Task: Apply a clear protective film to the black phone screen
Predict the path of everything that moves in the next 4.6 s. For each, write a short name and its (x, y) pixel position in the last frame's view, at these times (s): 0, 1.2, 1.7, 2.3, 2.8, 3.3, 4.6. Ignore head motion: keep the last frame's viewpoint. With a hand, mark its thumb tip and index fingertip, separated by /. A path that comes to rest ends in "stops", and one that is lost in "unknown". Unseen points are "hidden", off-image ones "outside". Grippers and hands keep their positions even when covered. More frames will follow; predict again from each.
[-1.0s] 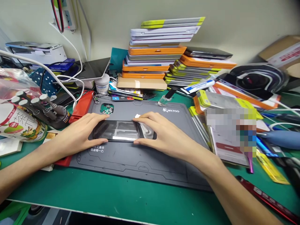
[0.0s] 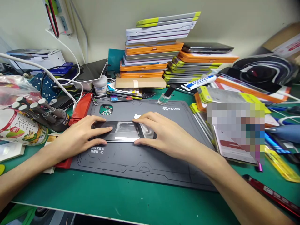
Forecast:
right hand: (134, 141)/(132, 122) (137, 140)/(132, 122) (136, 141)/(132, 121) (141, 144)/(136, 130) (142, 147)/(139, 137) (143, 150)/(139, 140) (138, 150)/(137, 149)

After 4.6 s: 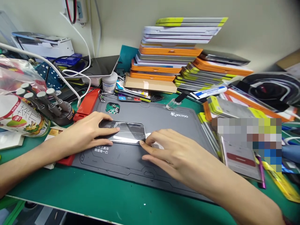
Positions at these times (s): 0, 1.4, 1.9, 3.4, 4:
black phone with clear film: (122, 133) (124, 131) (122, 131) (114, 136) (111, 136)
white cleaning wipe: (152, 140) (162, 146) (138, 126) (126, 140) (117, 126)
left hand: (111, 142)/(120, 130) (110, 142)/(120, 130) (109, 142)/(120, 131) (111, 146)/(115, 123) (109, 143)/(113, 122)
right hand: (146, 154)/(144, 152) (158, 141)/(154, 135) (141, 137)/(136, 130) (133, 166)/(129, 143) (120, 150)/(118, 124)

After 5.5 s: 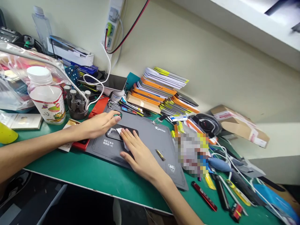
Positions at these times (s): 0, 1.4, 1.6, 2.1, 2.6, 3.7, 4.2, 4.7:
white cleaning wipe: (120, 132) (123, 140) (117, 126) (117, 130) (116, 132) (109, 125) (108, 130) (109, 128)
left hand: (120, 118)/(120, 117) (121, 118)/(121, 116) (121, 118)/(121, 115) (122, 119)/(122, 118) (122, 118)/(122, 118) (112, 104)/(121, 111) (113, 106)/(119, 112) (113, 107)/(118, 114)
right hand: (119, 153)/(119, 131) (122, 158)/(121, 136) (116, 142)/(116, 126) (118, 146)/(116, 128) (115, 150)/(115, 131) (105, 146)/(109, 126) (107, 149)/(108, 130) (111, 144)/(109, 128)

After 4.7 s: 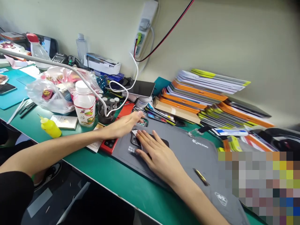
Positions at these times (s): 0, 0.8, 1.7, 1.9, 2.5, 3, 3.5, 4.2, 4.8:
black phone with clear film: (148, 141) (148, 141) (148, 141) (148, 141) (148, 141) (148, 141) (150, 140) (157, 140) (154, 141)
white cleaning wipe: (135, 133) (138, 127) (136, 139) (135, 140) (133, 132) (143, 142) (216, 182) stops
left hand: (142, 112)/(146, 119) (140, 111)/(145, 118) (142, 112)/(146, 120) (142, 112)/(146, 120) (141, 111)/(146, 119) (141, 113)/(145, 121) (141, 143)/(142, 126) (147, 138)/(144, 126) (147, 134)/(143, 130)
right hand: (136, 149)/(135, 133) (130, 141)/(133, 129) (126, 161)/(132, 139) (125, 161)/(130, 139) (125, 144)/(131, 130) (145, 149)/(139, 141) (188, 146)/(179, 139) (177, 141)/(173, 147) (175, 142)/(168, 146)

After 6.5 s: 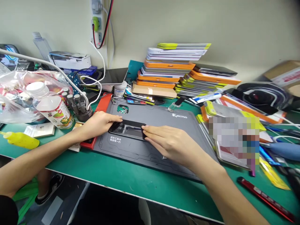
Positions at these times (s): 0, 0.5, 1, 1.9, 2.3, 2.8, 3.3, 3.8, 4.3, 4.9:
left hand: (113, 122)/(123, 120) (111, 121)/(122, 120) (109, 121)/(121, 121) (108, 119)/(116, 123) (117, 121)/(121, 122) (118, 139)/(122, 122) (118, 137)/(125, 120) (118, 137)/(126, 122) (118, 137)/(127, 120) (120, 134)/(122, 119)
right hand: (149, 138)/(140, 135) (151, 140)/(141, 137) (156, 141)/(144, 139) (149, 140)/(144, 138) (150, 139)/(144, 136) (154, 140)/(145, 137) (150, 140)/(145, 137) (150, 140)/(145, 137) (152, 141)/(146, 137) (146, 139)/(149, 114)

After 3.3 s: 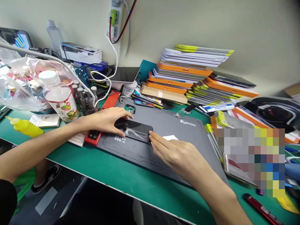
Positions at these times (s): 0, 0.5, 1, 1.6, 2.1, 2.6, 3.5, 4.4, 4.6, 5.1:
right hand: (157, 142)/(151, 139) (157, 142)/(151, 138) (159, 143)/(152, 139) (152, 141)/(159, 115) (149, 138)/(151, 124) stops

